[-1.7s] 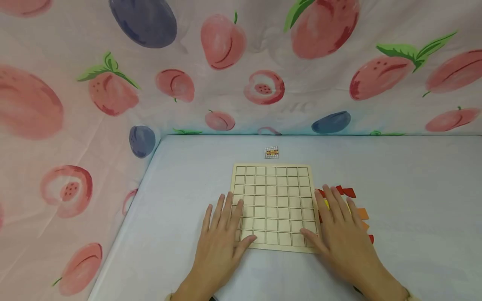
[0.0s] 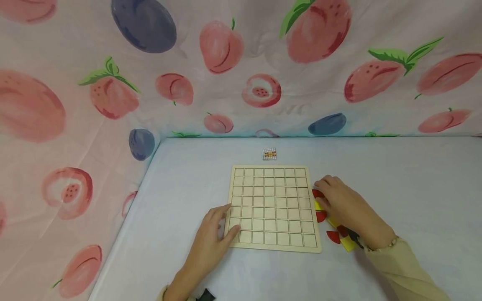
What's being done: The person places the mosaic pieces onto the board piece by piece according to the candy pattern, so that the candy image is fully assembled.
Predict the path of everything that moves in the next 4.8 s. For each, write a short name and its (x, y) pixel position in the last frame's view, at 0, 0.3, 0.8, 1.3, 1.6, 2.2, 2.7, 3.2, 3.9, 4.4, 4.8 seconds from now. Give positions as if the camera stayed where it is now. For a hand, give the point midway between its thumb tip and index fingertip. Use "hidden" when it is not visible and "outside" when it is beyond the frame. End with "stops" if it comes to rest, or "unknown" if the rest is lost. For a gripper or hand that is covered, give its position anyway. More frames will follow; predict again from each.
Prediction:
red quarter-circle mosaic piece: (317, 193) (317, 193) (317, 191) (316, 192) (316, 191) (314, 191) (308, 189) (304, 192) stops
right hand: (317, 195) (316, 194) (314, 194) (314, 195) (314, 196) (312, 195) (307, 193) (303, 193) stops

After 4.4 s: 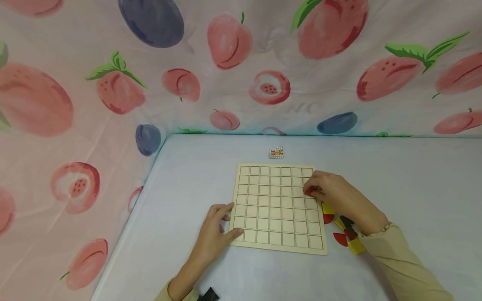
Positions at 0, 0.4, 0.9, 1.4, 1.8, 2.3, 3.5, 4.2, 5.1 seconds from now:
right hand: (307, 195) (307, 194) (308, 195) (308, 194) (308, 194) (312, 196) (327, 211) (329, 214) (328, 210)

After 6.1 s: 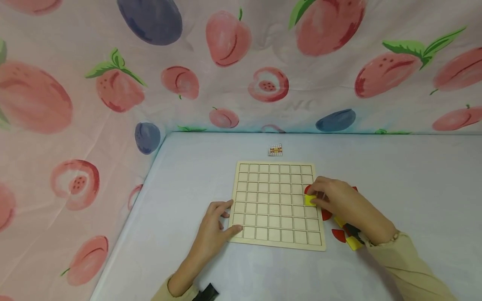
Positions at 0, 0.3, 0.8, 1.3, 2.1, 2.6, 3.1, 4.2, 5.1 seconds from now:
red quarter-circle mosaic piece: (326, 215) (326, 215) (326, 215) (326, 215) (326, 215) (327, 215) (326, 210) (310, 209) (311, 210)
right hand: (309, 200) (308, 200) (312, 200) (323, 202) (326, 206) (325, 219) (322, 212) (312, 211) (311, 212)

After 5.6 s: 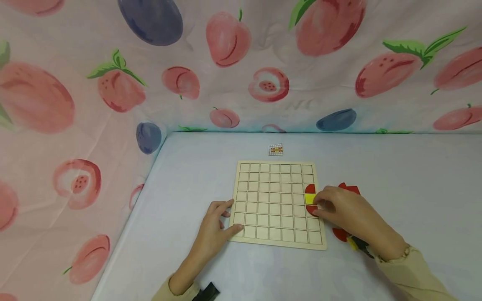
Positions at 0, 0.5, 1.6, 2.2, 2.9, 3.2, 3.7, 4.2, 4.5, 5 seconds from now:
orange square mosaic piece: (331, 204) (331, 204) (332, 206) (318, 200) (302, 198) (300, 200) stops
right hand: (314, 210) (326, 208) (328, 209) (314, 203) (300, 199) (297, 200) (296, 198) (295, 198) (295, 198) (307, 195)

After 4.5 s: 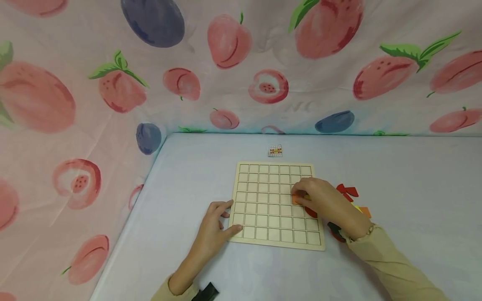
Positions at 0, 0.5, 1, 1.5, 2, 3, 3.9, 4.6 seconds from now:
red quarter-circle mosaic piece: (341, 188) (341, 188) (341, 188) (341, 188) (341, 190) (325, 183) (305, 186) (297, 189)
right hand: (294, 199) (306, 196) (321, 194) (331, 193) (336, 194) (322, 187) (304, 186) (295, 188)

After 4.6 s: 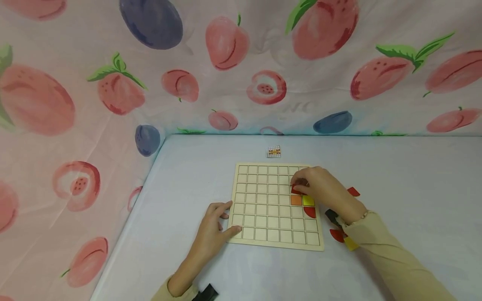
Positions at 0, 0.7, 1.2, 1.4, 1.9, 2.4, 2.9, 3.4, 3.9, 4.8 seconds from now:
red quarter-circle mosaic piece: (353, 191) (353, 191) (353, 191) (353, 191) (353, 191) (353, 191) (347, 197) (346, 197) (346, 198) (331, 196)
right hand: (294, 188) (293, 188) (293, 189) (295, 189) (310, 187) (331, 193) (343, 198) (345, 202) (344, 202) (327, 200)

